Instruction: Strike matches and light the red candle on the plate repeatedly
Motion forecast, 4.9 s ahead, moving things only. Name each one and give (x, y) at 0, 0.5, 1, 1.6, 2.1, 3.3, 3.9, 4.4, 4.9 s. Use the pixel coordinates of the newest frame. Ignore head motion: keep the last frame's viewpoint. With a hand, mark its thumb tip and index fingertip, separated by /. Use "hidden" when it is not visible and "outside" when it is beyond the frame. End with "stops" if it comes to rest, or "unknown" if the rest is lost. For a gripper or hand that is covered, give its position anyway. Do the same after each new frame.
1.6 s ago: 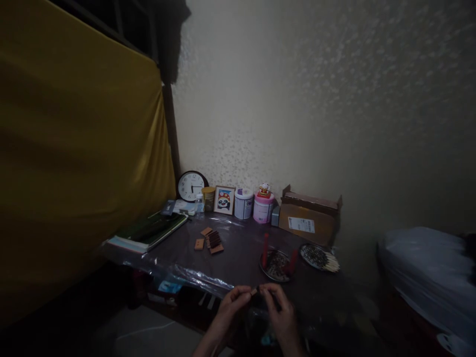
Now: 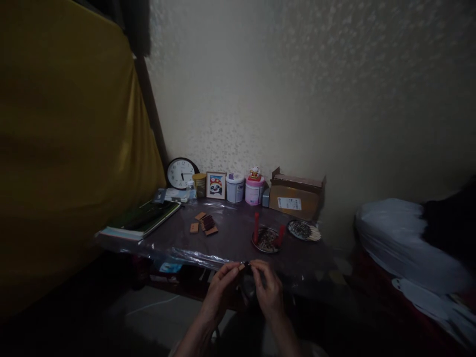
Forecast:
small brown match striker pad: (242, 267) (243, 265) (244, 267) (244, 268) (245, 269) (244, 267) (241, 267) (229, 270) (223, 275)
wooden matchstick: (249, 265) (263, 258) (251, 263) (249, 265) (250, 264) (251, 263) (263, 254) (267, 251) (269, 251)
left hand: (236, 270)/(239, 265) (237, 268)/(239, 263) (240, 272)/(241, 266) (239, 273)/(241, 266) (241, 274)/(242, 266) (239, 273)/(241, 267) (235, 273)/(236, 266) (221, 275)/(223, 269) (217, 277)/(219, 272)
right hand: (256, 269)/(252, 267) (266, 262)/(261, 259) (258, 266)/(256, 267) (256, 270)/(253, 266) (258, 270)/(252, 268) (261, 270)/(256, 268) (272, 258)/(268, 257) (274, 256)/(271, 254) (275, 253)/(272, 254)

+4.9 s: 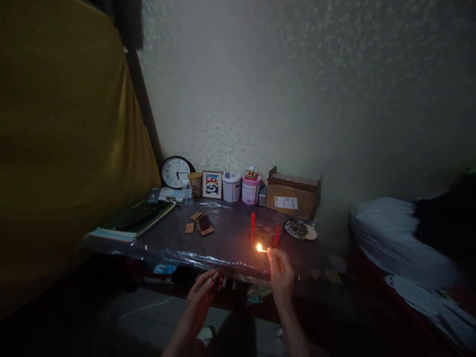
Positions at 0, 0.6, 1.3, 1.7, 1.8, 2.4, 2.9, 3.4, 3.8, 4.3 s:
small brown match striker pad: (219, 276) (218, 277) (218, 275) (218, 276) (219, 275) (232, 240) (235, 232) (231, 234) stops
wooden matchstick: (265, 251) (262, 249) (261, 242) (262, 234) (262, 232) (265, 220) (269, 217) (268, 217) stops
left hand: (212, 278)/(214, 273) (211, 279)/(215, 273) (212, 278)/(216, 273) (212, 278)/(216, 272) (212, 278)/(216, 272) (225, 244)/(227, 241) (228, 236)/(230, 231) (224, 238)/(226, 233) stops
right hand: (271, 253)/(268, 253) (269, 252)/(266, 252) (267, 243)/(265, 243) (268, 235)/(266, 235) (268, 233)/(266, 234) (271, 220)/(271, 221) (274, 217)/(274, 217) (274, 219)/(274, 218) (273, 218)/(273, 218) (270, 218)/(271, 218)

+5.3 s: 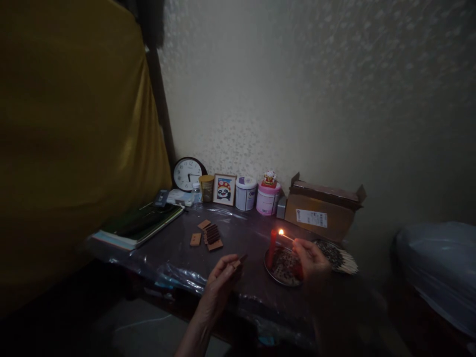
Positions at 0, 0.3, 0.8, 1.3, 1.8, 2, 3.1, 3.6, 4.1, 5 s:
right hand: (294, 241)/(296, 241) (294, 241)/(295, 241) (296, 240)/(296, 241) (295, 239)/(294, 240) (292, 239)/(290, 239) (292, 239)/(290, 239) (287, 237)/(287, 238) stops

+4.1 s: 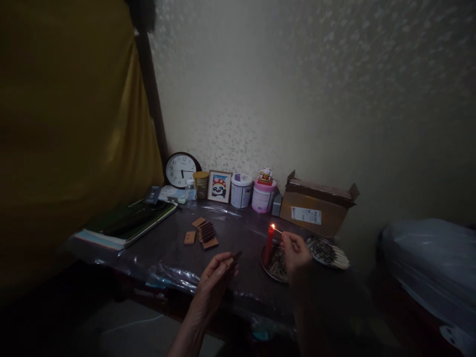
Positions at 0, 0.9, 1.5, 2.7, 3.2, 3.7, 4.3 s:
wooden matchstick: (278, 231) (277, 230) (279, 230) hidden (346, 243) (356, 253) (301, 263)

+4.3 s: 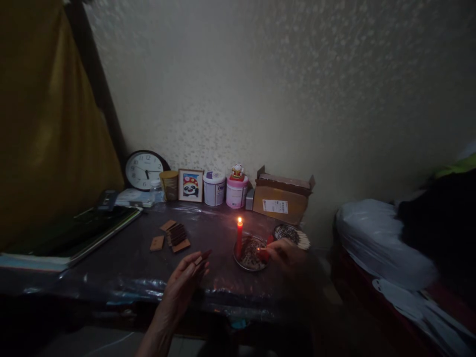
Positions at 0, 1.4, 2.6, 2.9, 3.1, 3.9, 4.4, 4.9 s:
small brown match striker pad: (205, 255) (207, 255) (215, 271) (222, 281) (225, 285) (222, 289) stops
wooden matchstick: (263, 249) (300, 245) hidden hidden hidden hidden hidden hidden
left hand: (194, 262)/(198, 255) (197, 261)/(201, 253) (211, 276)/(213, 265) (217, 291)/(219, 273) (221, 295)/(224, 278) (220, 298)/(222, 280) stops
right hand: (274, 250)/(274, 254) (306, 246)/(304, 248) (234, 281)/(230, 276) (229, 289)/(228, 282) (229, 292)/(229, 282) (225, 298)/(225, 286) stops

